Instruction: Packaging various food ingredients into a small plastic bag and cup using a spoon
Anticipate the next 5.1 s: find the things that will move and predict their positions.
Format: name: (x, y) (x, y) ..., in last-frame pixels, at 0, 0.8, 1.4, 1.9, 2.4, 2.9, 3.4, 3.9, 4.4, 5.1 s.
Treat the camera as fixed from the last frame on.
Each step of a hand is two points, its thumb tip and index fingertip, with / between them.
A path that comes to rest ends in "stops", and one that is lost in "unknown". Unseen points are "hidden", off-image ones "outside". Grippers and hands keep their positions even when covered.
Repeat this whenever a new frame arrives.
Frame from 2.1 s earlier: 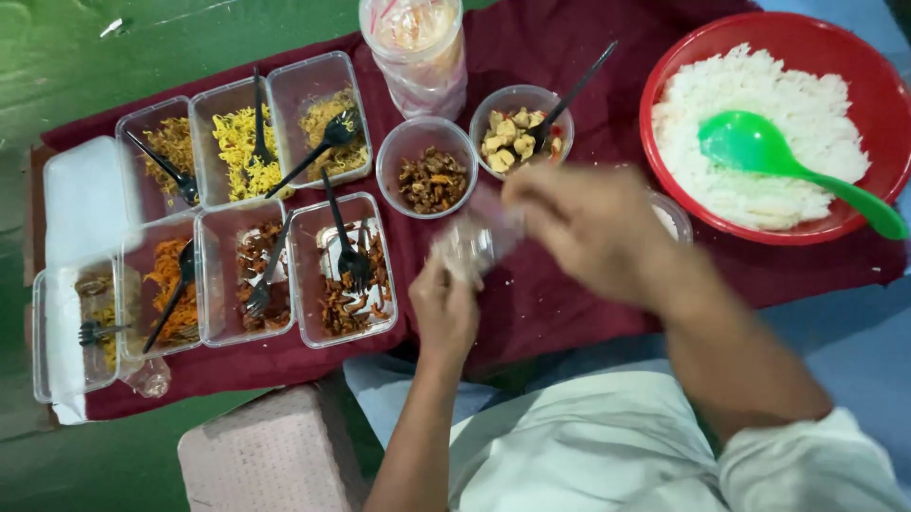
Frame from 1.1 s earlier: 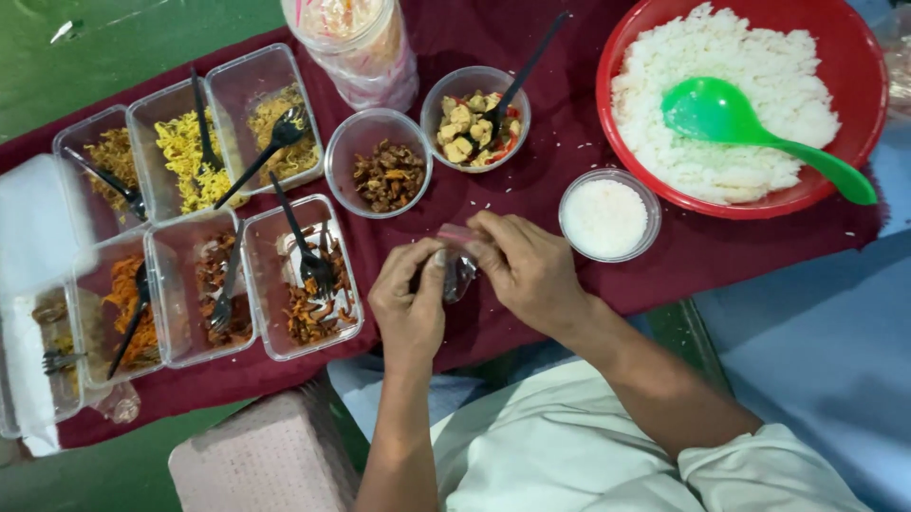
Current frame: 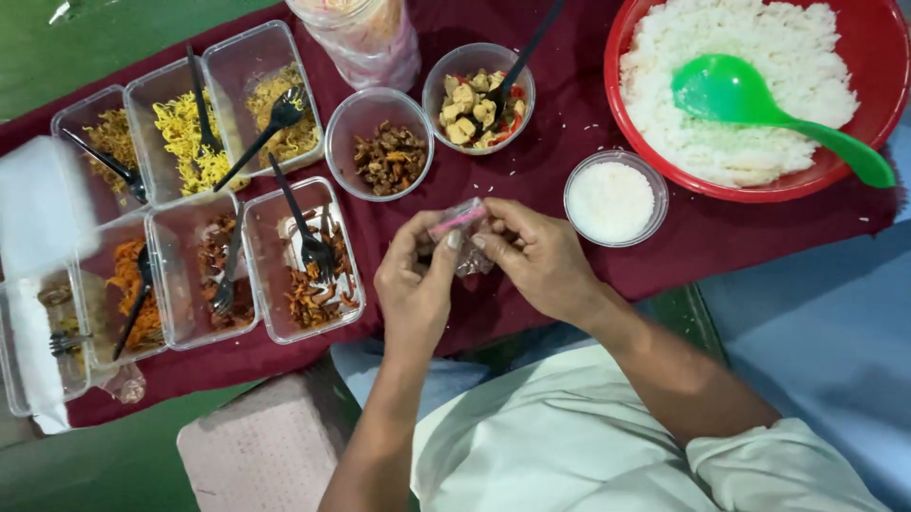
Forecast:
small clear zip bag with pink seal: (465, 239) (480, 237) (475, 233) (474, 252) (468, 254) (470, 253) (479, 253) (486, 258) (486, 252) (481, 258)
left hand: (459, 240)/(449, 219) (464, 210)/(471, 208) (459, 201)/(467, 197) (460, 222)/(466, 212) (454, 228)/(458, 218) (453, 230)/(462, 221) (454, 231)/(459, 220) (455, 231)/(458, 219) (459, 231)/(463, 218) (460, 230)/(465, 231)
right hand: (474, 238)/(469, 214) (482, 228)/(475, 213) (475, 223)/(469, 213) (478, 228)/(470, 227) (476, 228)/(465, 226) (476, 230)/(471, 221) (475, 240)/(474, 236) (480, 233)/(474, 237) (476, 243)/(484, 241) (476, 230)/(462, 220)

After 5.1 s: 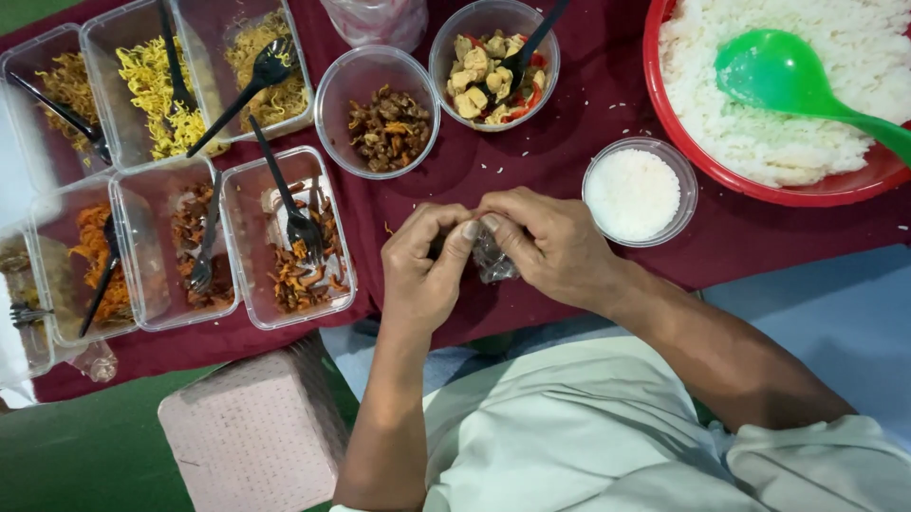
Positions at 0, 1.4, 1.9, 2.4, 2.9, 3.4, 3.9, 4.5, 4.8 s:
small clear zip bag with pink seal: (491, 252) (492, 254) (489, 260) (470, 251) (468, 239) (475, 250) (476, 254) (478, 244) (480, 247)
left hand: (470, 220)/(475, 220) (483, 257)/(485, 232) (484, 243)/(489, 237) (460, 230)/(472, 229) (487, 266)/(466, 196) (466, 235)/(468, 224) (469, 250)/(466, 211) (460, 234)/(468, 224) (449, 231)/(442, 228)
right hand: (488, 219)/(473, 207) (487, 231)/(505, 229) (480, 239)/(499, 237) (479, 237)/(479, 233) (481, 237)/(482, 238) (482, 234)/(472, 229) (480, 236)/(478, 235) (488, 231)/(475, 221) (487, 230)/(479, 227)

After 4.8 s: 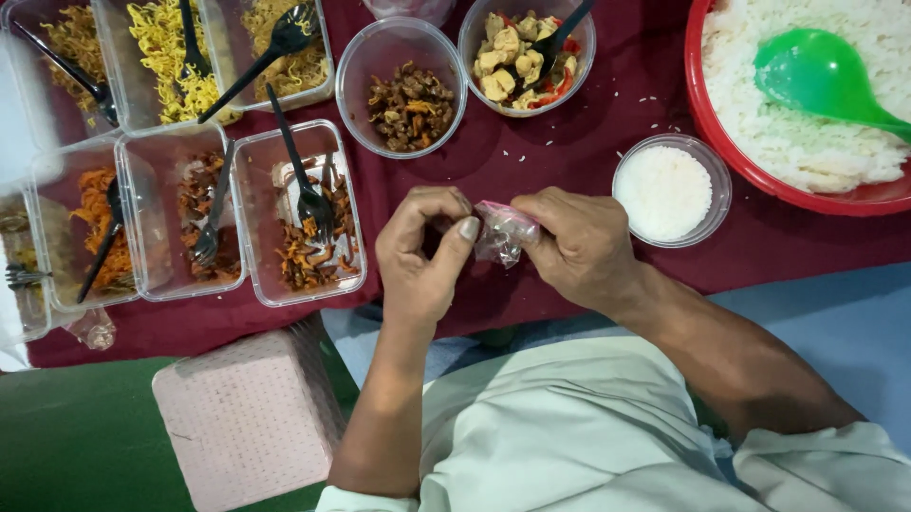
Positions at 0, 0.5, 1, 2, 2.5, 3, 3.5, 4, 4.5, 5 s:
small clear zip bag with pink seal: (503, 233) (502, 224) (503, 214) (467, 201) (484, 194) (497, 208) (491, 223) (520, 243) (496, 246) (480, 245)
left hand: (472, 215)/(465, 211) (493, 226)/(488, 219) (495, 209)/(497, 204) (485, 226)/(485, 226) (504, 227)/(504, 230) (500, 227)/(497, 232) (498, 258)/(461, 194) (527, 238)/(526, 193) (537, 251)/(505, 234) (530, 258)/(492, 232)
right hand: (511, 216)/(503, 213) (507, 214)/(503, 209) (512, 213)/(504, 202) (499, 255)/(497, 213) (528, 210)/(509, 205) (528, 203)/(514, 195) (533, 220)/(510, 210) (523, 231)/(521, 215) (528, 222)/(517, 211) (504, 259)/(500, 240)

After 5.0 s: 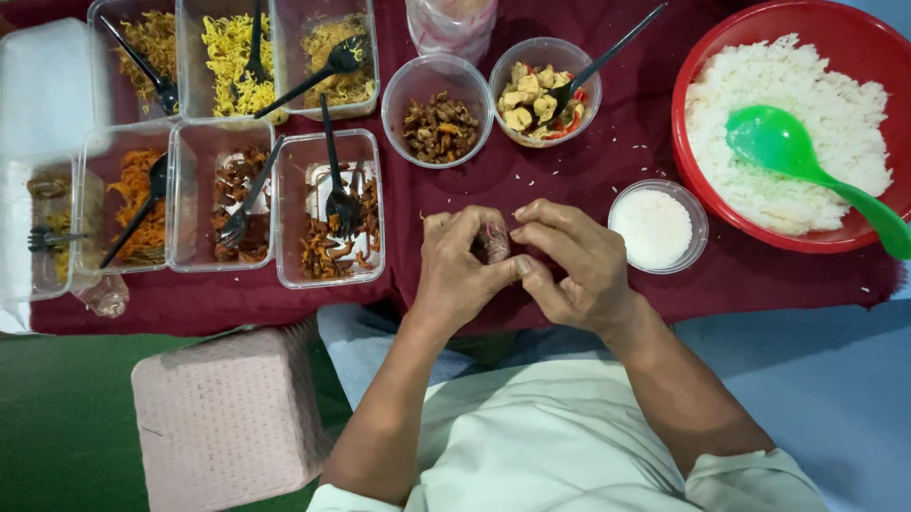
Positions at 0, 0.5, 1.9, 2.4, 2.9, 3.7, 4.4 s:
small clear zip bag with pink seal: (494, 242) (498, 246) (494, 241) (499, 241) (502, 248) (502, 255) (500, 214)
left hand: (534, 262)/(503, 235) (520, 260)/(505, 235) (517, 245)/(500, 220) (528, 262)/(501, 240) (530, 265)/(501, 246) (533, 269)/(497, 255) (495, 225)/(490, 223)
right hand: (517, 251)/(515, 234) (503, 248)/(512, 234) (503, 235)/(501, 227) (515, 228)/(502, 221) (512, 246)/(499, 235) (515, 248)/(500, 243) (541, 207)/(534, 201)

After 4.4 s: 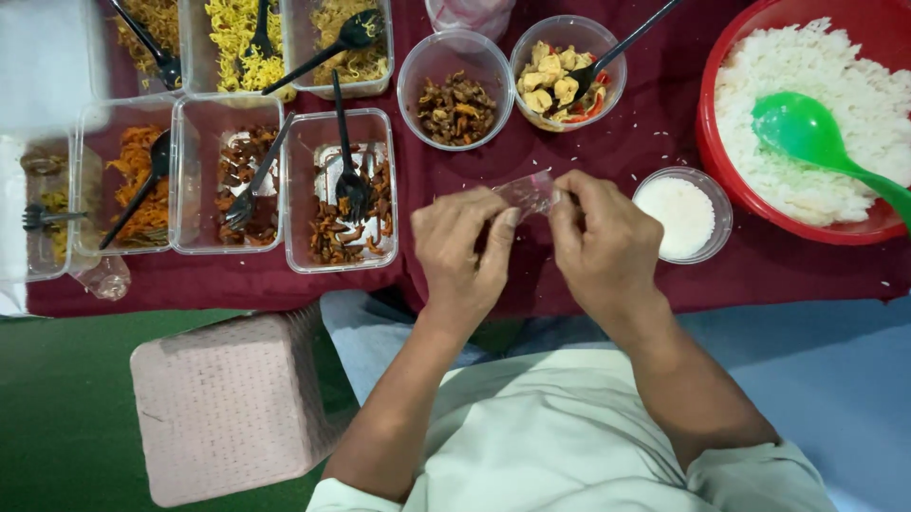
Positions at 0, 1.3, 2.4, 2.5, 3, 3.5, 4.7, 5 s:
small clear zip bag with pink seal: (521, 198) (529, 215) (531, 220) (531, 220) (538, 211) (539, 209) (536, 206) (533, 198)
left hand: (517, 209)/(512, 207) (514, 214)/(519, 216) (521, 216)/(529, 208) (522, 217)/(530, 207) (539, 235)/(539, 204) (531, 226)/(540, 197) (530, 220)/(538, 209) (523, 216)/(525, 214)
right hand: (563, 191)/(556, 185) (538, 221)/(531, 210) (534, 230)/(531, 213) (535, 227)/(531, 213) (541, 221)/(536, 210) (541, 220)/(535, 209) (548, 215)/(540, 214) (547, 218)/(541, 217)

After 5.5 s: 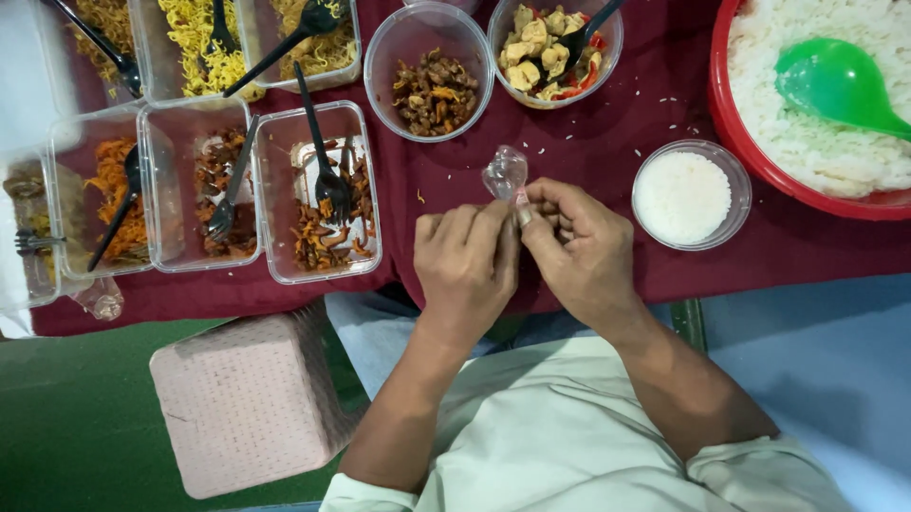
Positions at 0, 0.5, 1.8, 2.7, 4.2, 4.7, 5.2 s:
small clear zip bag with pink seal: (507, 178) (493, 195) (525, 252) (531, 226) (508, 230) (517, 235) (487, 237)
left hand: (510, 211)/(511, 208) (515, 234)/(521, 226) (528, 223)/(534, 193) (539, 215)/(539, 215) (534, 235)/(522, 226) (546, 236)/(523, 235) (540, 228)/(509, 237)
right hand: (526, 209)/(526, 192) (530, 210)/(523, 188) (521, 235)/(518, 217) (558, 215)/(568, 195) (510, 244)/(520, 235) (531, 256)/(550, 227) outside

